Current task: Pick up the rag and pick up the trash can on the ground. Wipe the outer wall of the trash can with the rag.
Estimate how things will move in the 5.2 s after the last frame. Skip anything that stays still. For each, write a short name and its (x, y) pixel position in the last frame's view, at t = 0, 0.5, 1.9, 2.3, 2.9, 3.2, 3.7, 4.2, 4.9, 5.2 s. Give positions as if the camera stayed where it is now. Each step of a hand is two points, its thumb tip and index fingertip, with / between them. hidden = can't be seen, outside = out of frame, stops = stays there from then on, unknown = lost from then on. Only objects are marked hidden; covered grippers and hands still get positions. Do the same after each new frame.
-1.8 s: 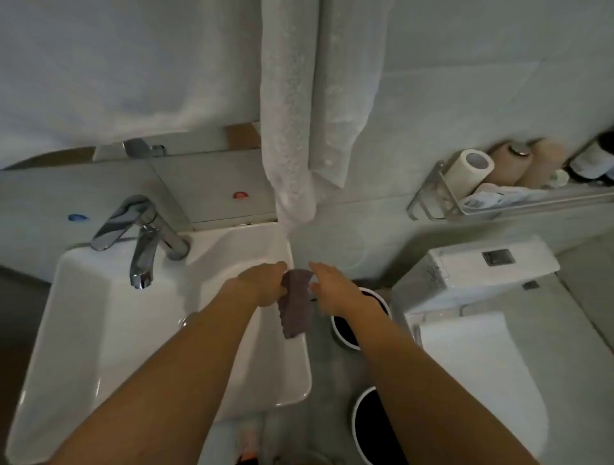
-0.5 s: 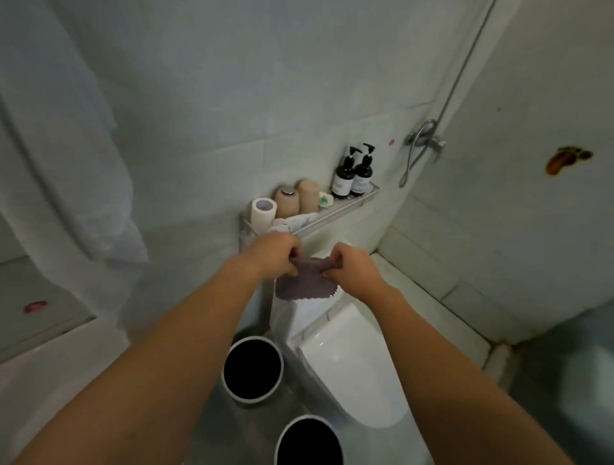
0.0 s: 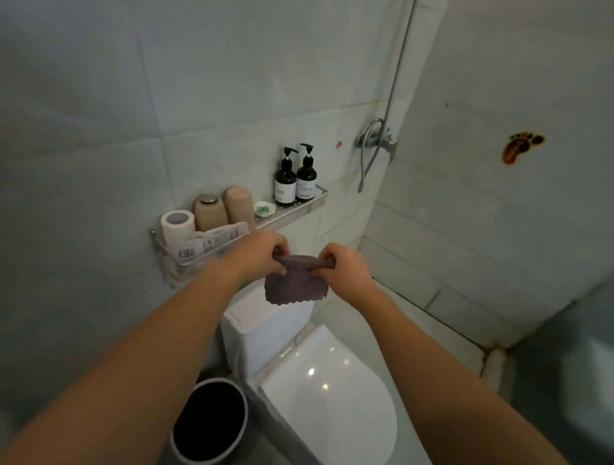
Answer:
purple rag: (296, 280) (295, 341) outside outside outside outside outside outside (349, 383) (340, 364)
black trash can with deer print: outside outside outside outside outside outside outside (294, 463) (316, 382) (319, 370)
left hand: (282, 275)/(287, 264) (287, 335)/(289, 330) outside/(300, 443) outside outside outside outside (284, 457)/(307, 452) (314, 361)/(334, 365) (315, 347)/(332, 348)
right hand: (314, 270)/(320, 265) (308, 335)/(316, 336) outside outside outside outside outside outside/(344, 464) (342, 382)/(353, 376) (334, 364)/(344, 357)

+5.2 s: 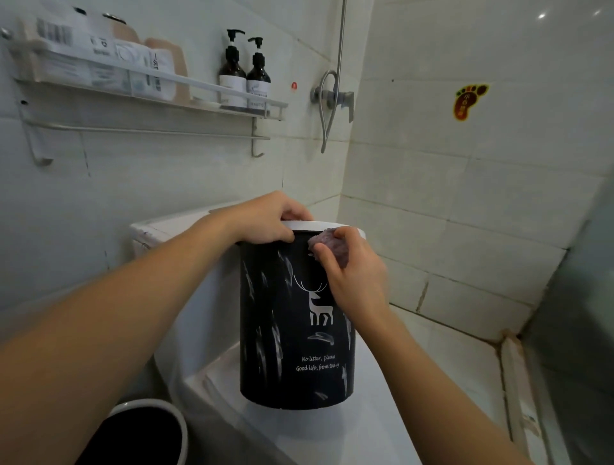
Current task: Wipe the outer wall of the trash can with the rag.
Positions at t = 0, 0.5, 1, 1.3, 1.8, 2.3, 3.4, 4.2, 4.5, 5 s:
purple rag: (329, 245) (333, 250) (330, 276) (330, 260) (324, 248) (322, 245) (317, 295) (310, 322) (312, 349) (322, 330)
black trash can with deer print: (298, 314) (304, 312) (306, 315) (306, 314) (302, 310) (302, 307) (302, 305) stops
left hand: (286, 238)/(314, 233) (314, 246)/(324, 237) (316, 241)/(327, 235) (315, 242)/(326, 238) (307, 238)/(319, 234) (308, 238)/(318, 237) (320, 237)/(309, 237) (319, 237)/(306, 236) stops
right hand: (319, 243)/(333, 236) (332, 254)/(337, 233) (336, 284)/(338, 265) (328, 275)/(335, 250) (326, 261)/(330, 240) (325, 255)/(326, 235) (322, 306)/(321, 284) (318, 329)/(315, 312) (318, 359)/(313, 340) (327, 341)/(325, 320)

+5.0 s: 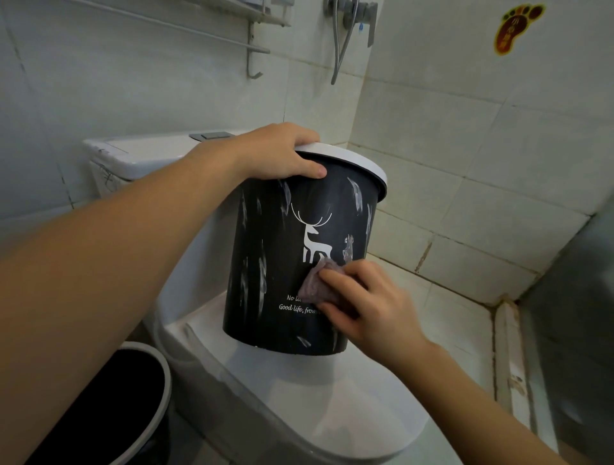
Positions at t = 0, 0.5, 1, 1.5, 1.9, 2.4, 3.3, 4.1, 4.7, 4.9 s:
purple rag: (320, 283) (334, 267) (332, 280) (333, 273) (312, 321) (314, 300) (327, 326) (329, 341) (326, 309) (325, 306)
left hand: (324, 170)/(303, 165) (338, 183)/(346, 155) (339, 183)/(349, 154) (337, 184)/(347, 152) (338, 185)/(348, 154) (341, 185)/(349, 152) (326, 183)/(342, 151) (332, 197)/(347, 155) (322, 195)/(335, 154) (323, 196)/(336, 154)
right hand: (325, 296)/(325, 272) (334, 277)/(344, 249) (335, 289)/(341, 261) (333, 284)/(342, 255) (321, 326)/(319, 301) (320, 311)/(322, 284) (330, 334)/(330, 303) (335, 346)/(331, 321) (334, 315)/(332, 287) (332, 317)/(332, 287)

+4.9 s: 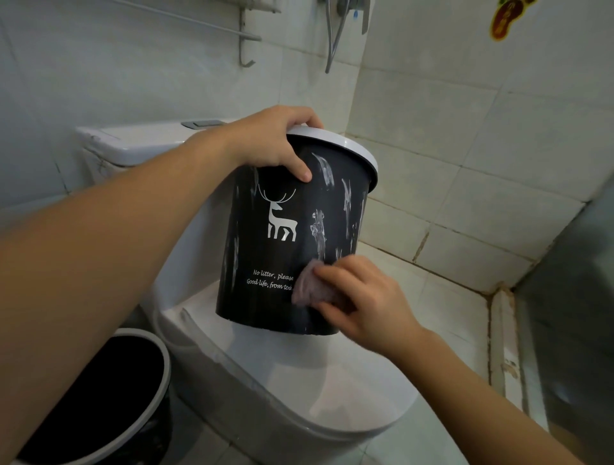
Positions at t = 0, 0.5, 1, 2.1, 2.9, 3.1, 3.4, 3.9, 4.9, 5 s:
purple rag: (314, 286) (313, 277) (319, 222) (332, 167) (326, 162) (325, 165) (336, 191) (328, 209) (334, 244) (331, 247)
black trash can with deer print: (292, 231) (288, 231) (289, 236) (288, 245) (289, 244) (289, 245) (289, 241) (288, 241) (291, 237) (291, 237)
left hand: (311, 179)/(324, 137) (306, 179)/(318, 135) (309, 182)/(320, 138) (306, 186)/(335, 141) (309, 190)/(337, 144) (308, 191)/(340, 144) (302, 186)/(331, 138) (300, 185)/(329, 142) stops
right hand: (321, 296)/(320, 267) (320, 287)/(321, 258) (324, 236)/(329, 204) (337, 178)/(344, 156) (331, 168)/(337, 160) (331, 173)/(334, 163) (344, 202)/(341, 183) (336, 219)/(334, 202) (343, 252)/(339, 238) (338, 257)/(335, 243)

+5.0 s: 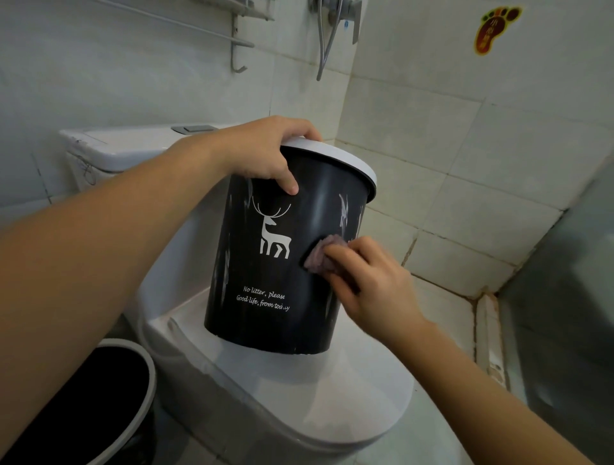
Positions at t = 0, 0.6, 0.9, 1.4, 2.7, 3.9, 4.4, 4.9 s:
purple rag: (324, 256) (327, 302) (322, 304) (327, 265) (315, 275) (353, 190) (341, 204) (333, 228)
black trash can with deer print: (284, 245) (293, 246) (291, 244) (289, 249) (283, 254) (285, 258) (282, 254) (282, 253)
left hand: (295, 193)/(319, 151) (305, 193)/(324, 147) (306, 184)/(321, 146) (314, 199)/(325, 150) (304, 200)/(318, 151) (307, 201)/(325, 151) (298, 200)/(316, 150) (298, 199)/(314, 150)
right hand: (331, 267)/(329, 252) (329, 315)/(334, 282) (325, 317)/(328, 287) (329, 278)/(333, 250) (326, 283)/(322, 257) (357, 197)/(360, 176) (345, 216)/(347, 191) (338, 240)/(341, 215)

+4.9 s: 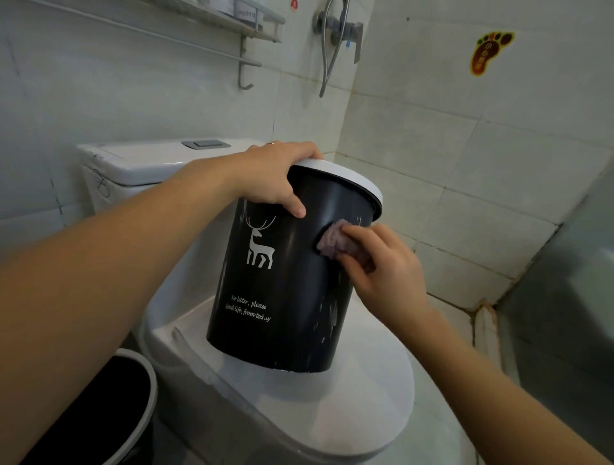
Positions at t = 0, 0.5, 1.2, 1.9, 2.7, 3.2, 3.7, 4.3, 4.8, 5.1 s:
purple rag: (339, 242) (321, 283) (326, 276) (315, 282) (307, 331) (321, 329) (315, 291) (322, 241) (324, 221) (308, 265)
left hand: (305, 214)/(321, 168) (300, 214)/(318, 167) (312, 216)/(343, 161) (300, 215)/(319, 156) (300, 214)/(323, 157) (307, 211)/(326, 159) (294, 209)/(307, 159) (297, 213)/(310, 163) stops
right hand: (343, 254)/(347, 229) (327, 293)/(332, 270) (330, 286)/(336, 261) (325, 290)/(322, 267) (320, 336)/(312, 318) (328, 334)/(322, 313) (324, 300)/(319, 276) (328, 251)/(328, 228) (330, 233)/(329, 212) (321, 274)/(316, 252)

